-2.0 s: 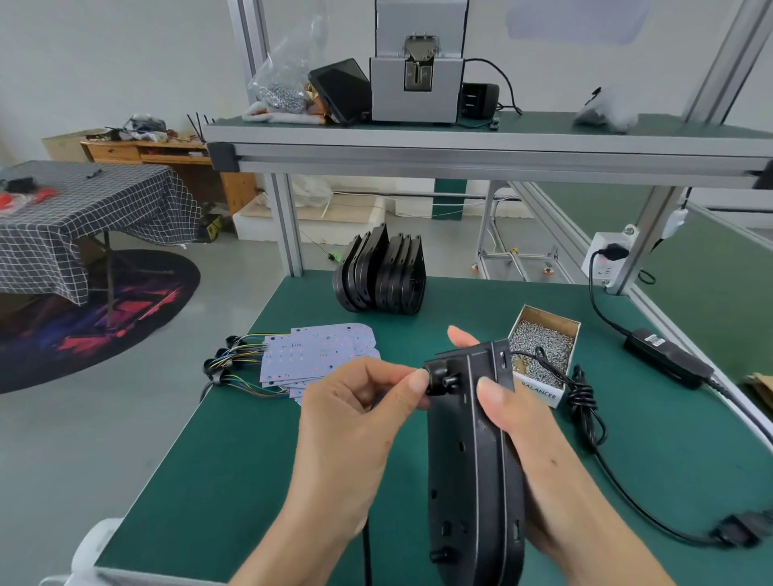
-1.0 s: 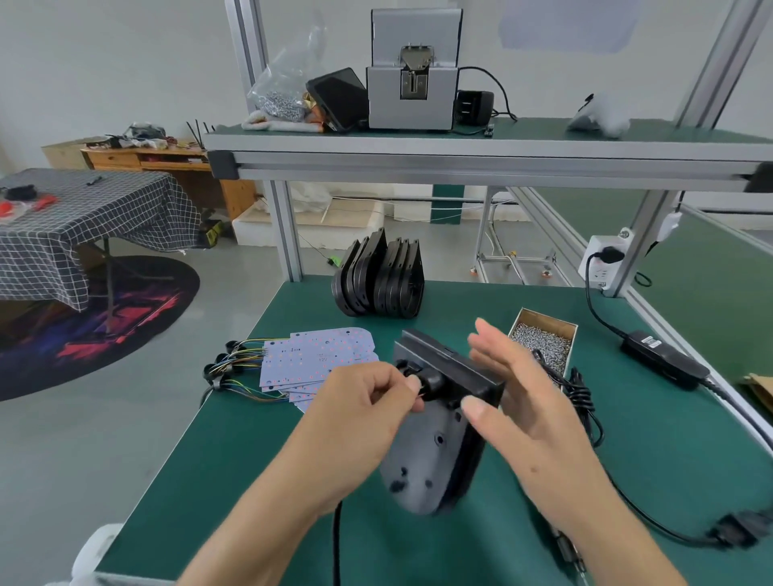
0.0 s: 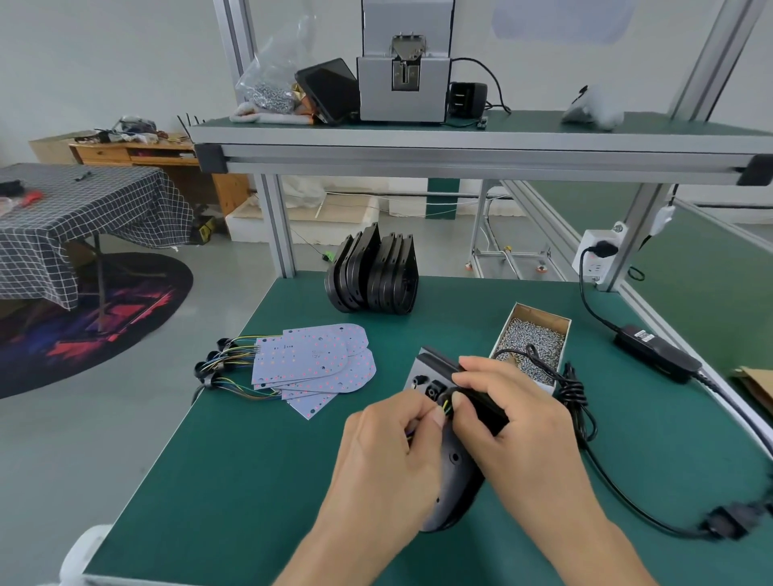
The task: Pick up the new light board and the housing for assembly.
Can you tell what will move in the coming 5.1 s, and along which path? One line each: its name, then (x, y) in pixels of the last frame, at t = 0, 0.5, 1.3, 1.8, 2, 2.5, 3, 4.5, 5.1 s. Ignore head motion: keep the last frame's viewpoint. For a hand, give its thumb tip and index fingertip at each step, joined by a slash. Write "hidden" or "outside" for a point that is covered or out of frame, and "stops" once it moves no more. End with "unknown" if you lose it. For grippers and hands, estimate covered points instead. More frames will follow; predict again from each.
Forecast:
black lamp housing with white light board: (452, 441) (452, 439) (447, 436) (466, 447) (466, 441) (472, 451) (465, 464) (428, 427) (433, 449)
left hand: (435, 410)/(430, 440) (433, 408)/(437, 441) (428, 397)/(427, 433) (423, 396)/(408, 429) (421, 393)/(421, 378) (434, 398)/(437, 369) (435, 414)/(440, 389) (388, 417)/(418, 425) (407, 437)/(408, 431)
right hand: (462, 407)/(456, 387) (462, 403)/(458, 387) (452, 410)/(446, 377) (465, 461)/(459, 333) (458, 426)/(461, 332) (458, 436)/(462, 332) (443, 458)/(443, 356) (464, 420)/(485, 444) (464, 443)/(467, 444)

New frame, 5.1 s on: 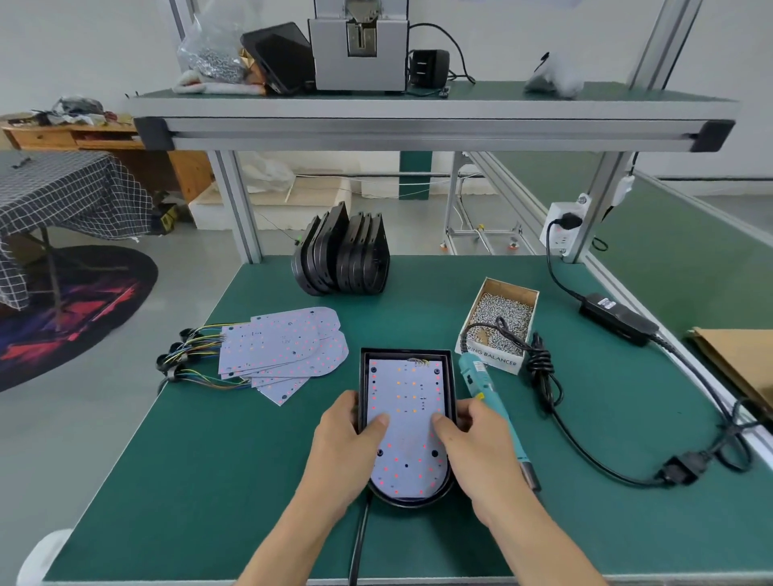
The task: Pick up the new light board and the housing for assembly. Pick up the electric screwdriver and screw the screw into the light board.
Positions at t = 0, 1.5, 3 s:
black lamp housing with white light board: (407, 425) (422, 438) (422, 438)
teal electric screwdriver: (496, 412) (506, 417) (575, 403)
left hand: (380, 415)/(381, 410) (458, 320)/(459, 326) (489, 328)/(493, 334)
right hand: (437, 417)/(440, 417) (496, 412)/(521, 426) (559, 377)/(554, 369)

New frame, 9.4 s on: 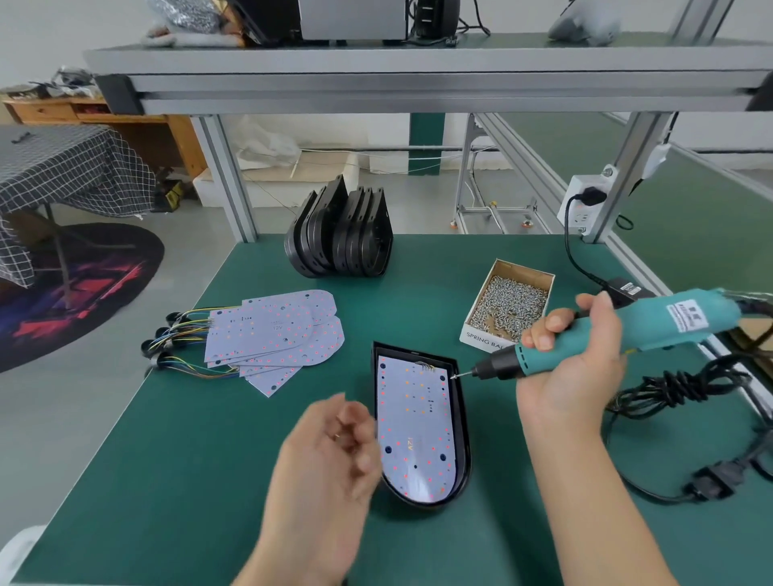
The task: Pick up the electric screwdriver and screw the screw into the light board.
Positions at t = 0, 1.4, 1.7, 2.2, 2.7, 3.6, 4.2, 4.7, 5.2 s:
teal electric screwdriver: (604, 335) (559, 324) (556, 324) (552, 322) (552, 322) (551, 320) (544, 317) (557, 317) (551, 317)
left hand: (354, 405)/(363, 423) (394, 413)/(370, 424) (395, 414)/(375, 424) (395, 415)/(374, 426) (394, 413)/(372, 426) (396, 414)/(375, 428) (394, 416)/(377, 428) (394, 414)/(371, 431) (394, 414)/(369, 432)
right hand: (588, 301)/(579, 312) (529, 295)/(526, 314) (524, 296)/(521, 311) (514, 298)/(518, 309) (510, 302)/(517, 310) (510, 298)/(517, 309) (496, 298)/(506, 309) (511, 298)/(518, 310) (506, 299)/(515, 310)

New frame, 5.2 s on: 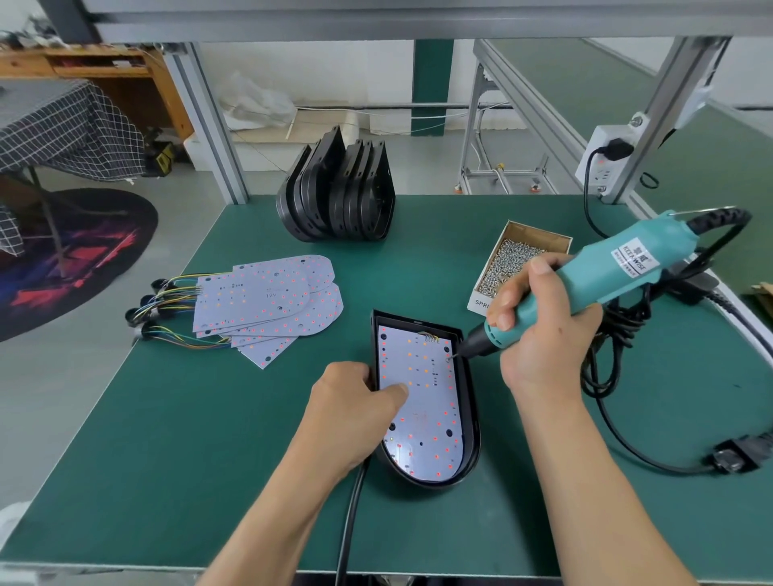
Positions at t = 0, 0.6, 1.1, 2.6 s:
teal electric screwdriver: (577, 282) (562, 272) (575, 285) (574, 287)
right hand: (525, 262)/(535, 274) (519, 250)/(525, 260) (538, 256)/(543, 264) (532, 260)/(538, 277)

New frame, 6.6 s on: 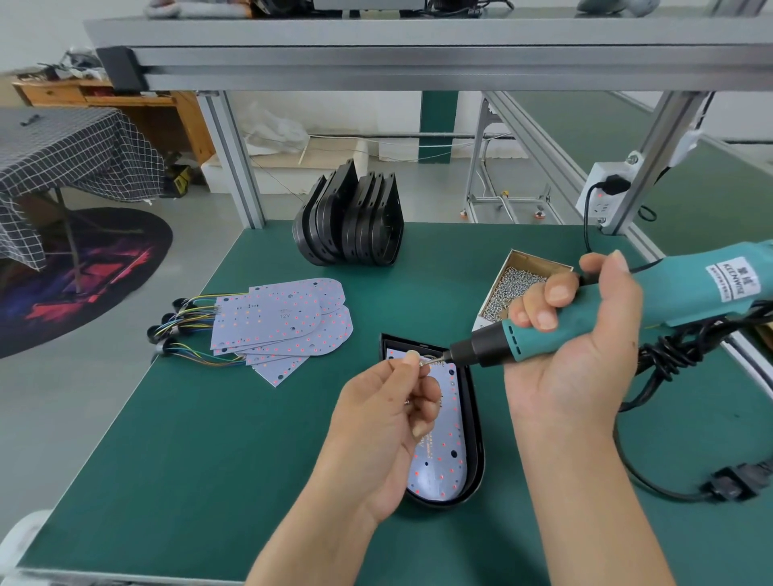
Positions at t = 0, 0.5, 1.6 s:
teal electric screwdriver: (622, 308) (621, 316) (523, 303)
small silver screw: (428, 360) (430, 364) (396, 369)
left hand: (415, 357)/(427, 378) (414, 356)/(429, 386) (397, 407)/(377, 428)
right hand: (599, 261)/(582, 274) (601, 266)/(579, 280) (490, 274)/(496, 283)

